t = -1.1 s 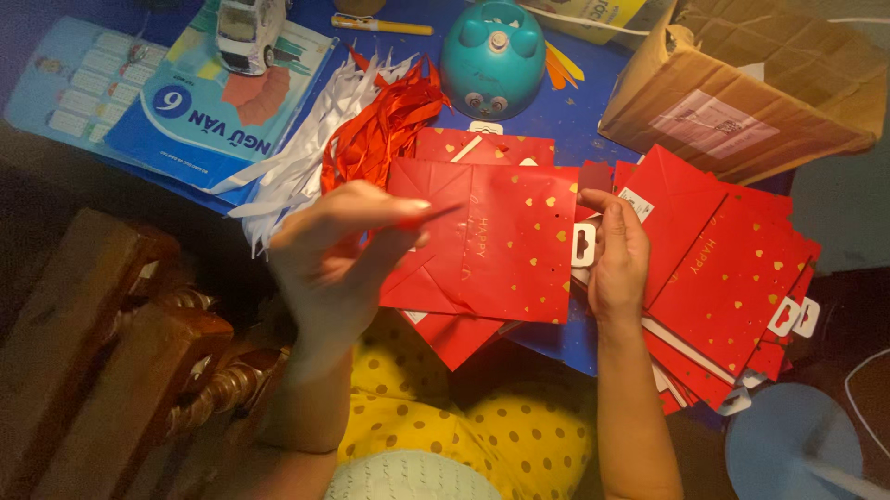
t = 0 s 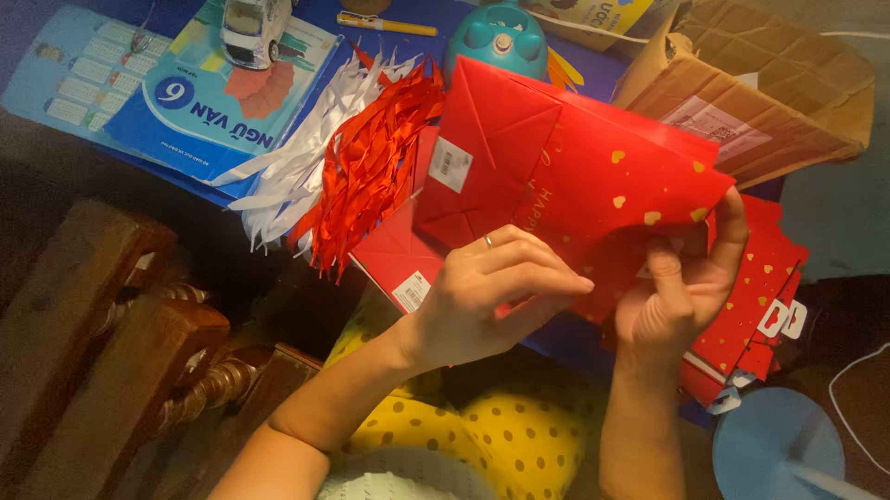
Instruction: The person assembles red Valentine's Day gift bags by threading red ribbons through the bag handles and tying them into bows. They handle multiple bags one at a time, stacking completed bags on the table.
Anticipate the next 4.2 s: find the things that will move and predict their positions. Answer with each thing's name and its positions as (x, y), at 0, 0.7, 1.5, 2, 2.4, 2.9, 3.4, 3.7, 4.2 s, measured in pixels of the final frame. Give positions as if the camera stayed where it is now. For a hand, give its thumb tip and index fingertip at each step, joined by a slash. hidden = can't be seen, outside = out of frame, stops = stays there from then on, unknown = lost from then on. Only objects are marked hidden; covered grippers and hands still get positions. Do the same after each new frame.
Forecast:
red Valentine's gift bag: (559, 187) (444, 232) (462, 219) (464, 220) (464, 216) (458, 220) (465, 223) stops
red ribbon handle: hidden (517, 214) (540, 214) (542, 213) (548, 219) (555, 212) (555, 215) (534, 172) (485, 194)
left hand: (569, 295)/(582, 284) (529, 253)/(521, 230) (546, 247)/(535, 234) (545, 239)/(540, 237) (544, 224)/(537, 222) (498, 184)/(490, 169) (545, 260)/(526, 247) (531, 238)/(520, 233) (526, 240)/(520, 236)
right hand: (642, 245)/(703, 202) (568, 270)/(548, 264) (582, 239)/(570, 226) (562, 241)/(568, 225) (530, 253)/(548, 231) (526, 253)/(542, 240) (551, 240)/(555, 234) (610, 219)/(624, 203) (542, 256)/(538, 244)

